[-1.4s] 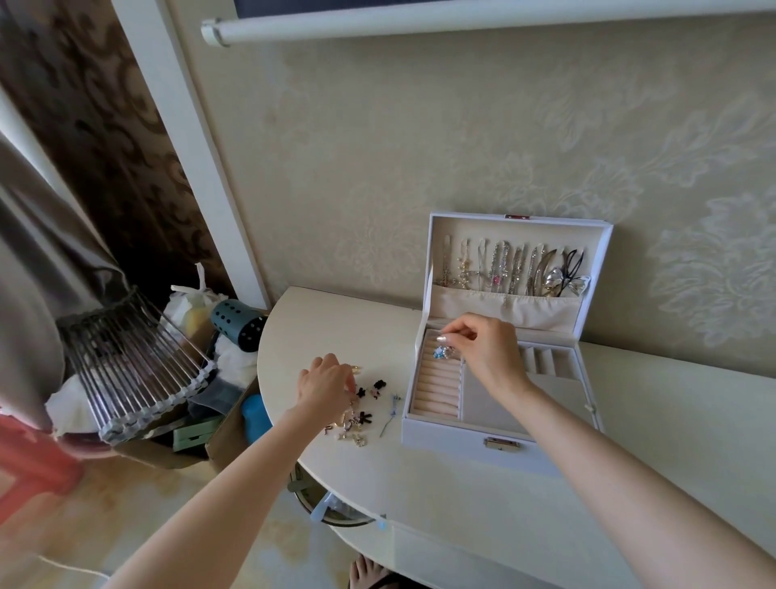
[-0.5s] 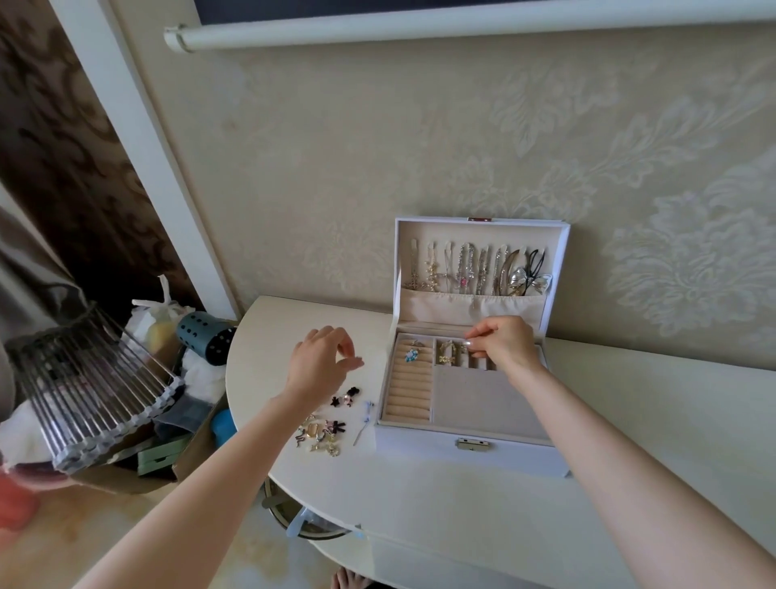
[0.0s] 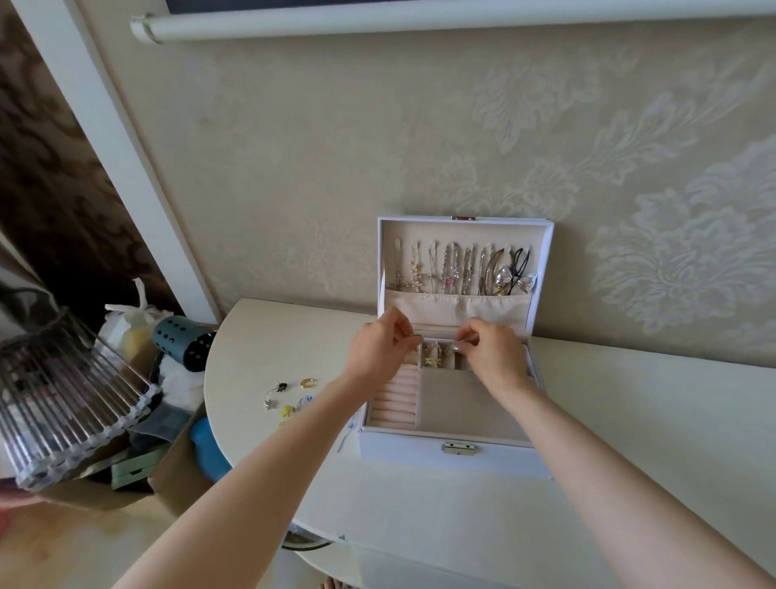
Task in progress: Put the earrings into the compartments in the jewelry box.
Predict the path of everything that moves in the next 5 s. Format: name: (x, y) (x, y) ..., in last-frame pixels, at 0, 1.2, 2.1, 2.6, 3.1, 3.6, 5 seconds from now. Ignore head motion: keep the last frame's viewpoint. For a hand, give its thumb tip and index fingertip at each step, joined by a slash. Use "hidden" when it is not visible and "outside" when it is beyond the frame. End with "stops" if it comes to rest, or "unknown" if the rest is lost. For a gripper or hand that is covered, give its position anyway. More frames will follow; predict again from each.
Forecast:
grey inner cover flap: (468, 404) (468, 404) (468, 404) (468, 404) (468, 404) (468, 404) (484, 408)
small metallic earring: (456, 346) (456, 343) (456, 329) (459, 341) (450, 353) (451, 354) hidden
left hand: (420, 337)/(407, 335) (442, 340)/(431, 333) (453, 324)/(446, 329) (452, 337)/(448, 331) (438, 359)/(443, 336) (432, 367)/(442, 338) (448, 472)/(452, 432)
right hand: (456, 345)/(456, 341) (461, 342)/(455, 339) (448, 346)/(452, 334) (467, 342)/(468, 339) (458, 367)/(450, 349) (463, 365)/(451, 346) (533, 405)/(536, 394)

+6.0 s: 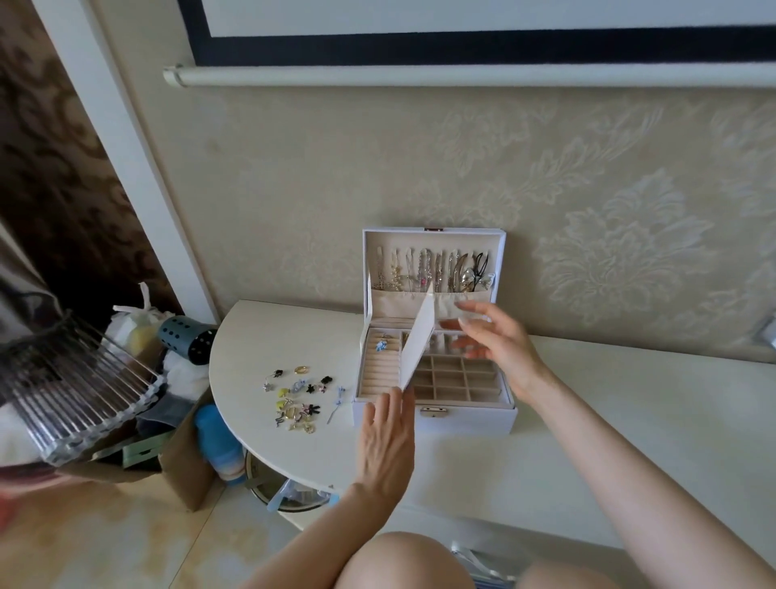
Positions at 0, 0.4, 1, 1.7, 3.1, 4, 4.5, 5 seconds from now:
grey inner cover flap: (418, 336) (359, 352) (359, 352) (359, 352) (382, 328) (366, 349) stops
long blue drop earring: (337, 402) (337, 402) (337, 402) (384, 384) (433, 361) (438, 350) (424, 381) (425, 381)
pale blue earring: (298, 386) (298, 386) (298, 386) (298, 386) (354, 338) (426, 366) (423, 373) (420, 380)
left hand: (398, 443)/(405, 396) (409, 439)/(396, 398) (350, 401)/(324, 388) (385, 382)/(382, 386) (345, 337)/(342, 343) (421, 370)/(418, 371) (340, 390)/(333, 384) (334, 378)/(329, 375)
right hand: (458, 324)/(454, 311) (440, 416)/(451, 402) (448, 400)/(464, 401) (391, 390)/(385, 377) (440, 357)/(435, 352) (446, 354)/(441, 351) (435, 375)/(425, 377) (429, 365)/(416, 366)

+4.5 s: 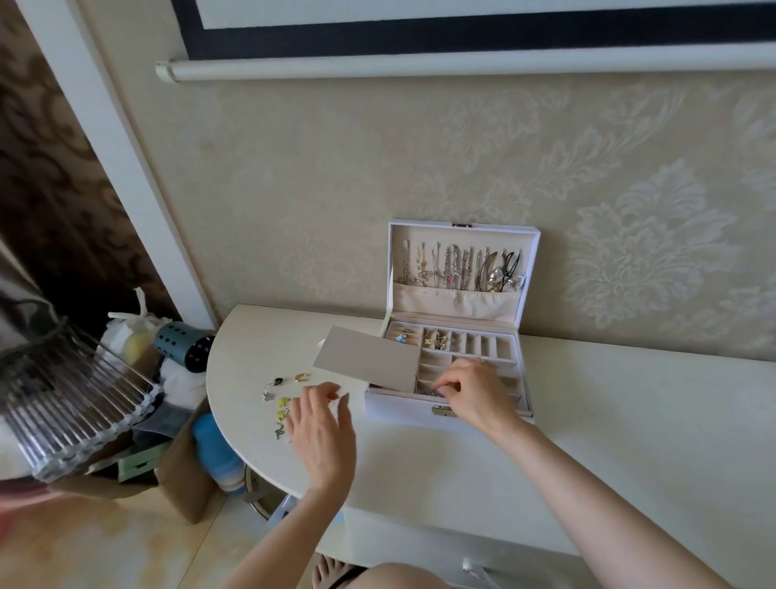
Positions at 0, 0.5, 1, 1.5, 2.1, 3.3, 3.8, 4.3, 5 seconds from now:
black and pink earring: (330, 391) (332, 391) (366, 396) (386, 435) (393, 436) stops
black flower earring: (313, 396) (313, 396) (313, 396) (313, 396) (334, 403) (373, 403) (425, 367) (484, 368) (469, 383)
black flower earring: (278, 381) (278, 381) (278, 381) (278, 381) (278, 381) (279, 378) (367, 351) (469, 371) hidden
left hand: (342, 399)/(334, 393) (335, 386)/(330, 383) (364, 400)/(361, 396) (314, 410)/(312, 402) (325, 391)/(319, 392) (285, 375)/(278, 372) (362, 344)/(355, 345) (470, 371)/(461, 367) (373, 392)/(369, 383)
right hand: (442, 383)/(430, 385) (435, 373)/(421, 373) (413, 393)/(389, 378) (393, 427)/(386, 430) (381, 411)/(370, 413) (376, 410)/(371, 404) (427, 376)/(427, 368) (495, 376)/(483, 364) (432, 380)/(425, 381)

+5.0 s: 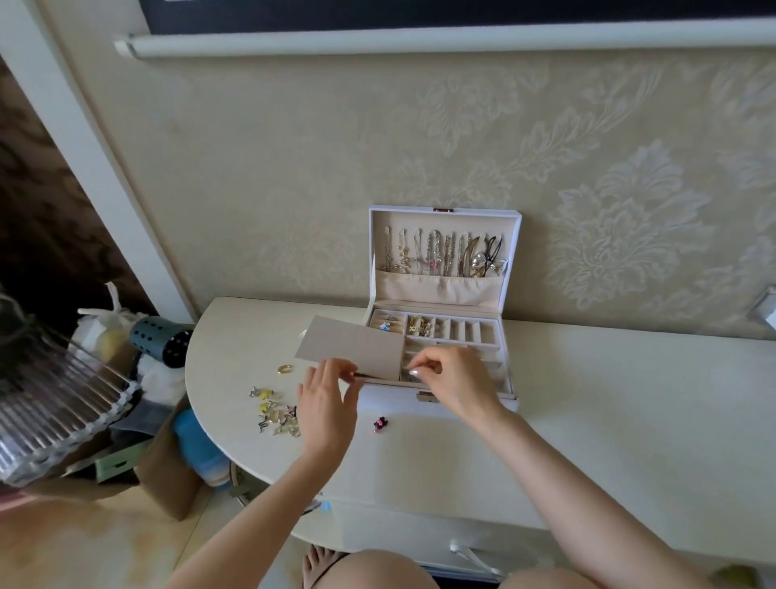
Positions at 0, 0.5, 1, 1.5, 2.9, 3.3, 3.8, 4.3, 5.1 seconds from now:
black flower earring: (453, 369) (442, 381) stops
left hand: (357, 381)/(352, 372) (307, 436)/(289, 426) (280, 432)/(281, 419) (313, 436)/(302, 427) (396, 347)/(387, 347) (397, 342)/(391, 336) (305, 416)/(292, 406) (259, 415)/(251, 415) (241, 412)/(240, 408)
right hand: (416, 367)/(408, 368) (340, 417)/(324, 414) (325, 421)/(309, 417) (335, 424)/(334, 425) (425, 345)/(417, 342) (425, 339)/(416, 336) (330, 396)/(324, 395) (301, 413)/(285, 412) (285, 387)/(266, 386)

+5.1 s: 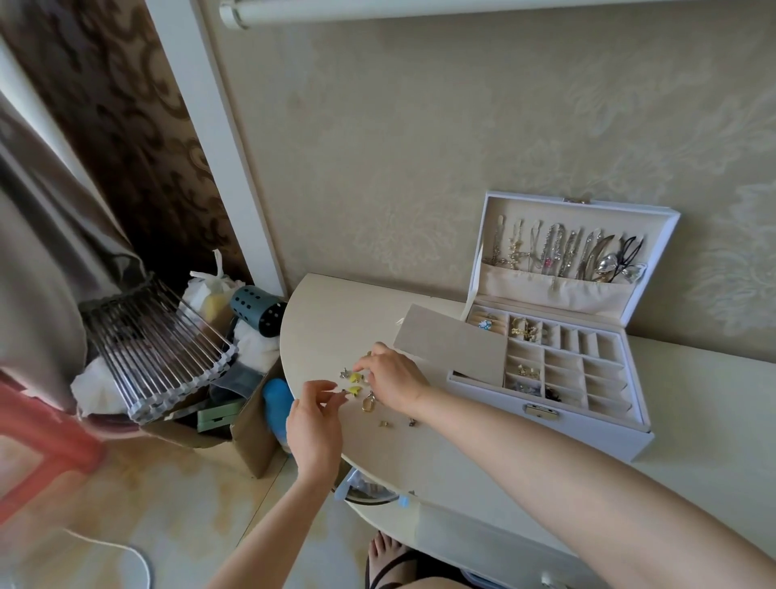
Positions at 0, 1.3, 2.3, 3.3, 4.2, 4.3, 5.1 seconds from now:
gold hoop earring: hidden (375, 353) (405, 395) (440, 403) hidden hidden hidden
black bow earring: hidden (396, 404) (417, 422) (464, 434) stops
yellow bead earring: (355, 378) (382, 397) hidden hidden (446, 433) stops
yellow bead earring: (354, 391) (377, 409) hidden hidden (433, 447) stops
left hand: (335, 392)/(334, 388) (368, 345)/(369, 349) (398, 386)/(402, 392) (425, 396)/(434, 403) (496, 329)/(504, 325) (483, 333)/(489, 327) (436, 405)/(431, 398)
right hand: (376, 373)/(356, 369) (430, 415)/(415, 404) (429, 425)/(415, 409) (491, 414)/(488, 407) (560, 346)/(544, 332) (561, 349)/(546, 338) (449, 445)/(445, 440)

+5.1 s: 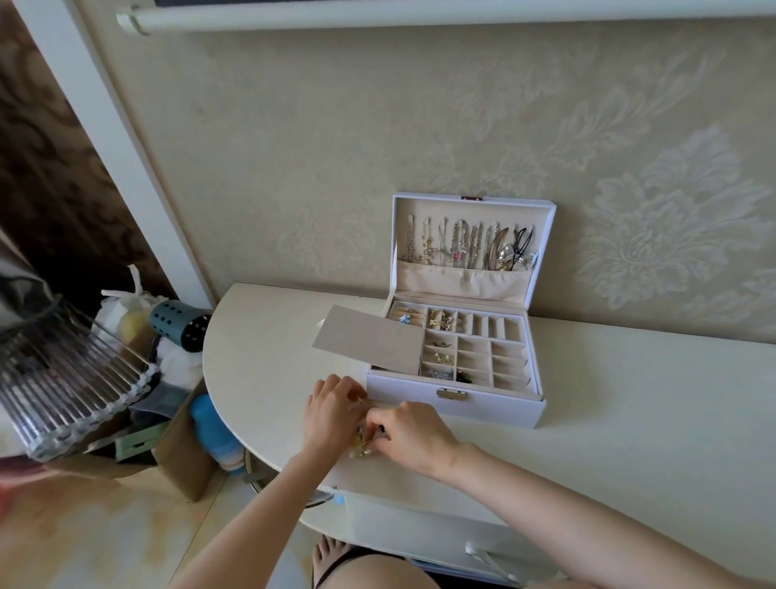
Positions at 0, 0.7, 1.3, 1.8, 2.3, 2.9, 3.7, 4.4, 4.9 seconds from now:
yellow bead earring: (369, 425) (369, 425) (369, 425) (369, 425) (370, 421) (456, 357) (483, 366) stops
yellow bead earring: (357, 441) (357, 441) (357, 441) (357, 441) (358, 432) (438, 358) (469, 363) stops
left hand: (362, 400)/(358, 394) (449, 338)/(441, 336) (406, 333)/(401, 325) (356, 414)/(350, 415) (360, 434)/(349, 427) (431, 368)/(425, 368) (371, 417)/(348, 414) (373, 441)/(360, 431) (396, 444)/(386, 434)
right hand: (371, 437)/(368, 433) (476, 332)/(485, 336) (461, 338)/(460, 340) (377, 407)/(364, 401) (380, 403)/(377, 406) (469, 358)/(472, 360) (389, 423)/(379, 417) (391, 444)/(394, 440) (423, 430)/(430, 430)

